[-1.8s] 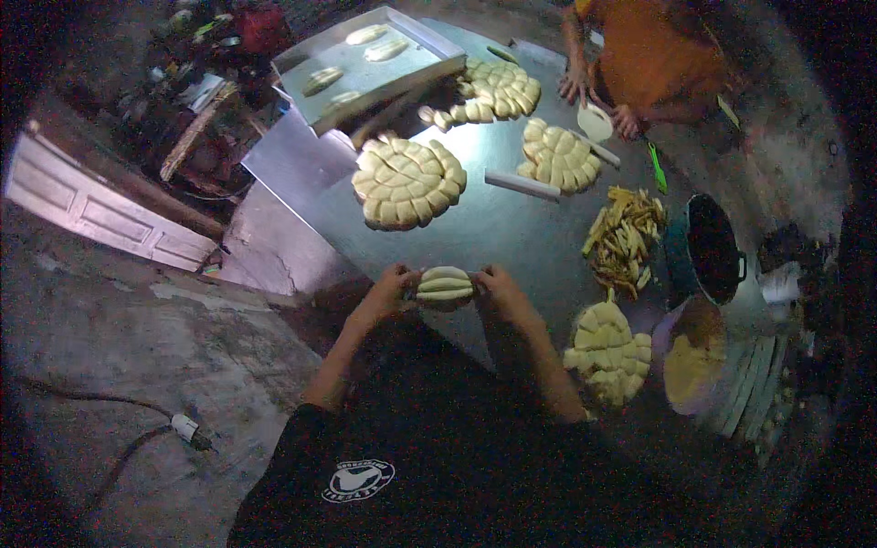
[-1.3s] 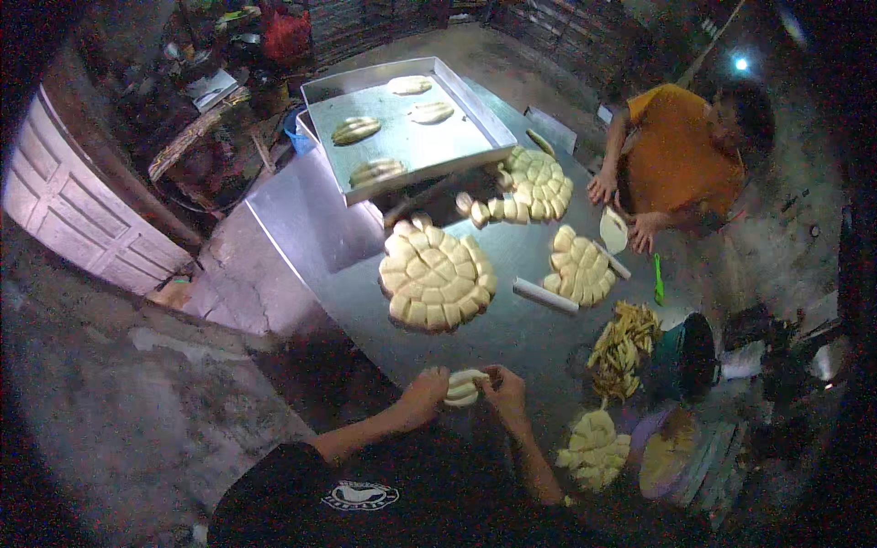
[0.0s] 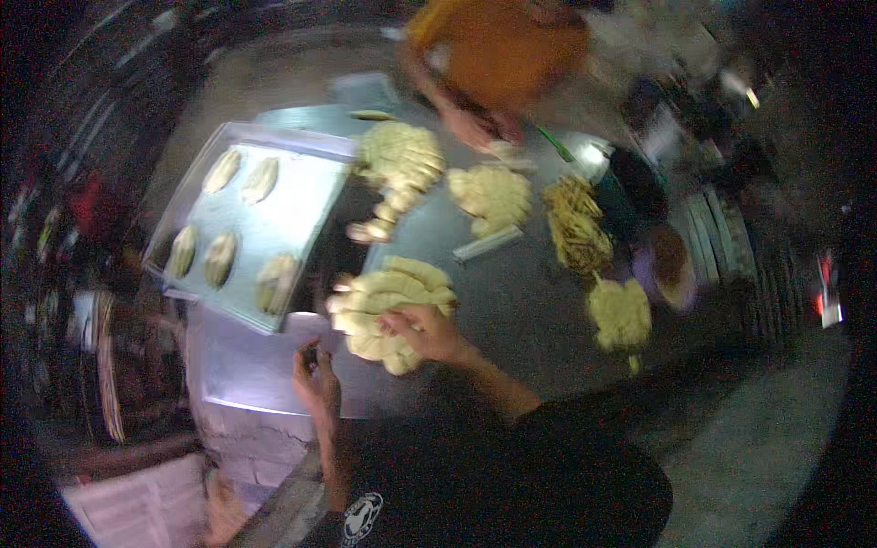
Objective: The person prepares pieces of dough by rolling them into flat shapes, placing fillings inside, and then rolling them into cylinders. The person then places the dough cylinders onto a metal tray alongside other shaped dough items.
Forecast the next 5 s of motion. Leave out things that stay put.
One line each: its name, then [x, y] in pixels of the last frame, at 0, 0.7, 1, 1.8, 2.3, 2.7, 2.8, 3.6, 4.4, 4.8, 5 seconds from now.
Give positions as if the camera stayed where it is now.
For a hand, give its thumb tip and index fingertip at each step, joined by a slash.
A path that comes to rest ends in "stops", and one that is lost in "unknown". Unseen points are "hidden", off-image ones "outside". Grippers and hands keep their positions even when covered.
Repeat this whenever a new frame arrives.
piece of pale dough: hidden hidden hidden [340, 283] [342, 287] [482, 324] [530, 325] [680, 348] [643, 242] [626, 209] [637, 206]
left hand: [322, 350]/[319, 340] [496, 342]/[500, 317] [432, 360]/[426, 345] [297, 353]/[300, 349] [350, 356]/[347, 346] [465, 331]/[454, 313] [507, 333]/[497, 316] [669, 378]/[661, 333] [603, 259]/[602, 253] [602, 239]/[599, 235] [604, 229]/[596, 224]
right hand: [386, 320]/[381, 318] [613, 364]/[624, 358] [575, 352]/[576, 339] [532, 333]/[536, 309] [347, 290]/[344, 273] [476, 336]/[468, 308] [513, 335]/[511, 308] [677, 354]/[666, 329] [630, 204]/[627, 193] [624, 188]/[614, 198] [636, 189]/[625, 199]

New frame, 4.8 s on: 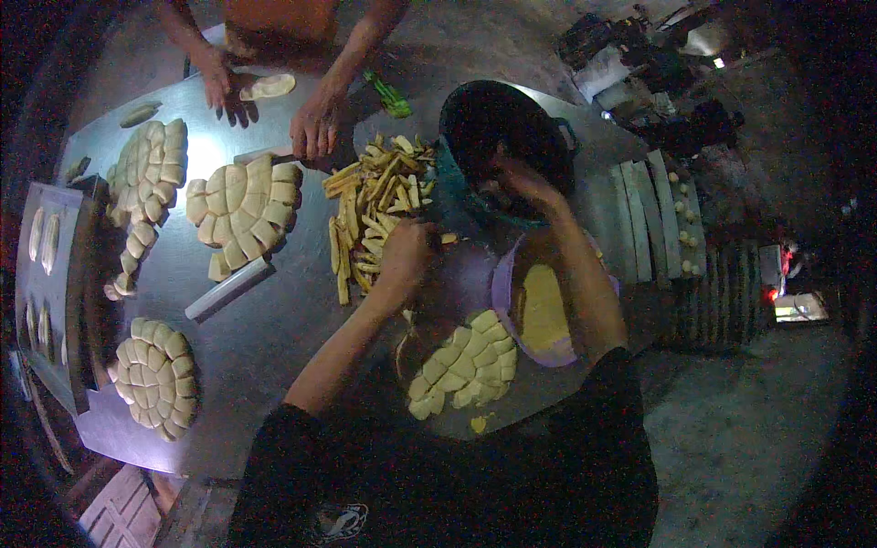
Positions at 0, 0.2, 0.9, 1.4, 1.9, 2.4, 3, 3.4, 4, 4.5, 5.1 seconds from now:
piece of pale dough: [489, 188] [503, 189] [481, 460] [382, 494] [254, 518] [323, 509] [305, 463] [284, 410] [289, 412] [279, 410] [289, 407]
yellow banana strip: [444, 238] [433, 219] [459, 433] [384, 468] hidden hidden hidden hidden hidden hidden hidden
left hand: [436, 244]/[431, 236] [438, 228]/[424, 219] [427, 441]/[422, 404] [352, 469]/[362, 447] [249, 494]/[242, 479] [317, 497]/[317, 481] [291, 452]/[285, 443] [270, 394]/[221, 374] [281, 404]/[228, 378] [282, 396]/[245, 359] [289, 395]/[240, 361]
right hand: [490, 152]/[480, 164] [507, 157]/[491, 169] [492, 426]/[479, 389] [406, 478]/[393, 453] [302, 515]/[287, 496] [343, 501]/[336, 482] [307, 441]/[312, 430] [303, 388]/[329, 367] [308, 395]/[332, 376] [274, 390]/[279, 365] [297, 395]/[316, 367]

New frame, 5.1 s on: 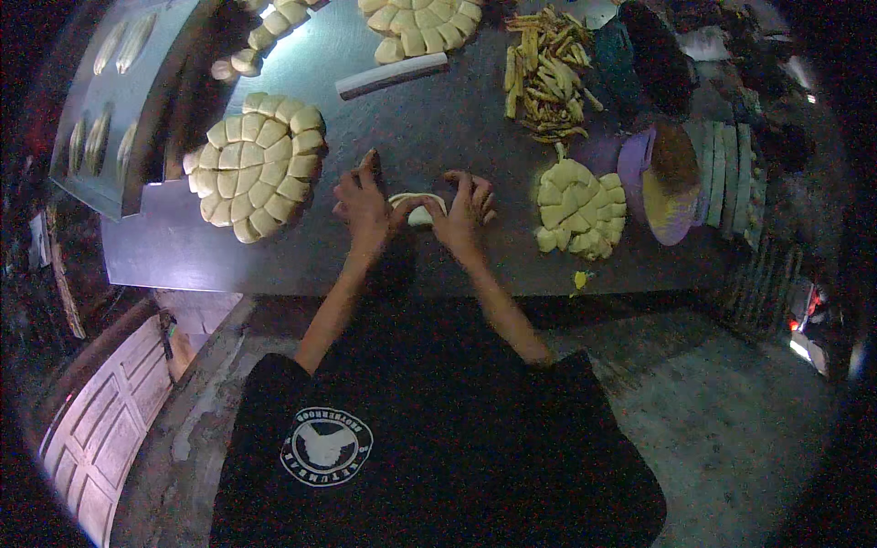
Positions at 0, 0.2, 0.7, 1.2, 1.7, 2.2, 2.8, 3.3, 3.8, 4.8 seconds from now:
white rolling pin: [392, 74] [392, 74] [394, 77] [396, 180] [400, 174] [425, 205] [421, 189] [409, 228] [414, 199] [411, 216]
left hand: [412, 204]/[367, 159] [407, 204]/[359, 163] [393, 203]/[334, 183] [365, 200]/[320, 191] [374, 162]/[358, 149] [393, 210]/[394, 192] [389, 168]/[380, 153] [378, 234]/[358, 205] [379, 193]/[362, 176] [376, 194]/[351, 165]
right hand: [422, 204]/[453, 178] [434, 205]/[464, 181] [412, 78]/[435, 53] [425, 186]/[424, 168] [419, 129]/[422, 90] [445, 213]/[436, 186] [442, 135]/[465, 99] [448, 202]/[459, 169] [445, 164]/[460, 131] [446, 178]/[465, 144]

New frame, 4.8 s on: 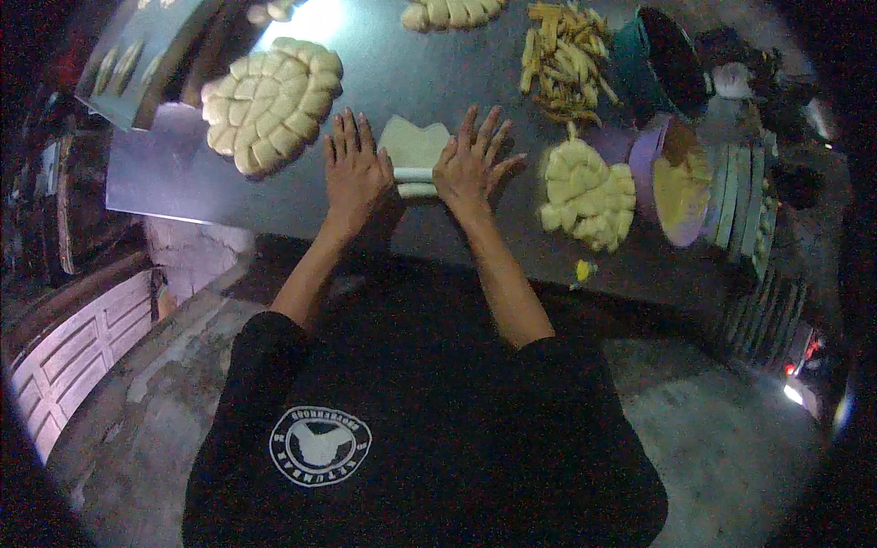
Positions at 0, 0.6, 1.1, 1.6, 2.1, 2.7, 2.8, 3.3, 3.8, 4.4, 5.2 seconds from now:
white rolling pin: [414, 174] [416, 171] [420, 104] [493, 81] stops
piece of pale dough: [414, 155] [414, 155] [414, 155] [420, 156] [430, 160] [415, 126] [414, 117] [378, 120] [321, 156] [323, 172] [323, 172]
left hand: [382, 146]/[362, 113] [378, 171]/[372, 147] [387, 62]/[374, 44] [384, 203]/[388, 178] [394, 206]/[398, 177] [387, 179]/[387, 136] [395, 152]/[391, 108] [357, 110]/[353, 85] [312, 162]/[297, 151] [319, 159]/[283, 149] [240, 142]/[234, 133]
right hand: [455, 140]/[478, 108] [451, 147]/[464, 115] [443, 65]/[448, 49] [413, 194]/[417, 162] [410, 197]/[415, 165] [433, 164]/[440, 132] [428, 142]/[436, 111] [381, 146]/[392, 117] [435, 232]/[441, 213] [519, 265]/[531, 236] [390, 75]/[386, 58]

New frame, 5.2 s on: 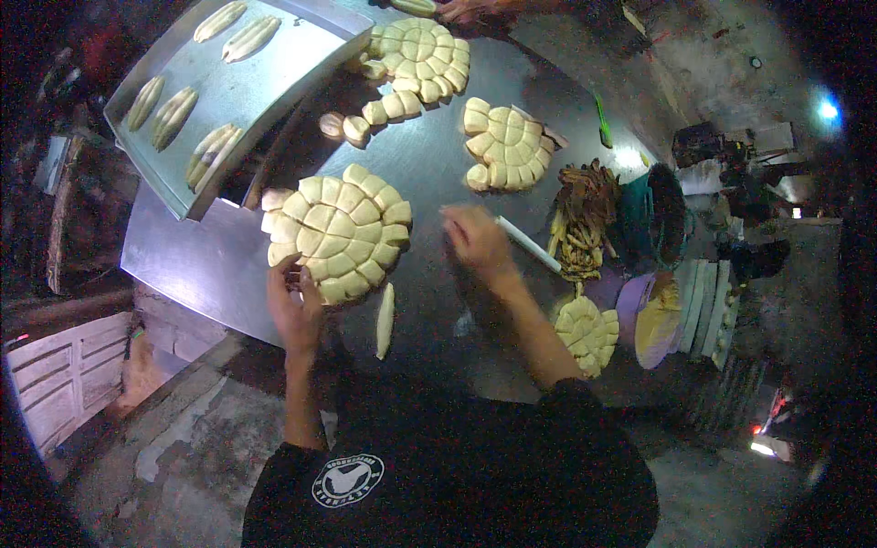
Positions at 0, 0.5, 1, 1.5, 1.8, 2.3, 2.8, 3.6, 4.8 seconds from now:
piece of pale dough: [478, 177] [459, 207] [597, 386] [614, 420] [662, 357] [633, 229] [660, 263] [613, 395] [527, 350]
yellow banana strip: hidden hidden hidden hidden hidden hidden [638, 286] [607, 402] hidden
left hand: [307, 271]/[300, 258] [369, 289]/[362, 268] [604, 424]/[604, 385] [606, 430]/[613, 400] [607, 334]/[625, 306] [593, 261]/[604, 254] [635, 292]/[637, 282] [608, 386]/[604, 389] [517, 359]/[519, 342]
right hand: [451, 233]/[449, 213] [477, 211]/[469, 201] [600, 392]/[600, 366] [636, 424]/[649, 379] [667, 361]/[667, 336] [639, 212]/[627, 210] [672, 257]/[663, 246] [626, 394]/[619, 377] [527, 362]/[526, 339]

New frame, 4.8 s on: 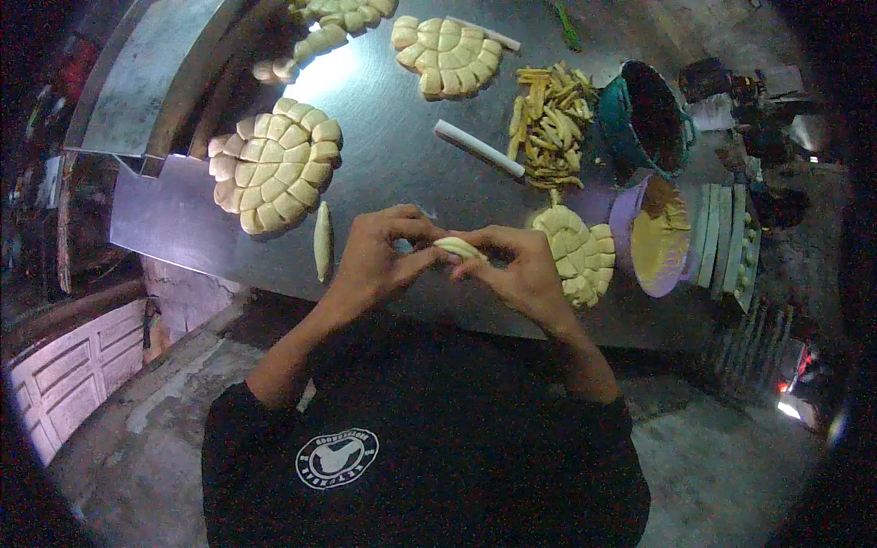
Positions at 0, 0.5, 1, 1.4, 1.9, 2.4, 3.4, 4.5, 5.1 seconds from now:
white rolling pin: [480, 148] [480, 148] [480, 148] [480, 148] [480, 148] [480, 148] [415, 227] [450, 212] [425, 227]
piece of pale dough: [458, 249] [422, 233] [425, 227] [425, 229] [429, 234] [428, 232] [422, 222] stops
left hand: [444, 260]/[445, 239] [415, 240]/[405, 225] [416, 229]/[385, 179] [409, 216]/[378, 171] [405, 222]/[356, 183] [410, 214]/[369, 169] [392, 226]/[378, 208] [437, 186]/[434, 170] [398, 202]/[389, 166]
right hand: [461, 266]/[459, 238] [430, 243]/[446, 243] [430, 226]/[464, 209] [428, 214]/[460, 199] [438, 227]/[470, 217] [431, 216]/[466, 204] [433, 227]/[427, 207] [486, 194]/[513, 175] [464, 190]/[486, 163]

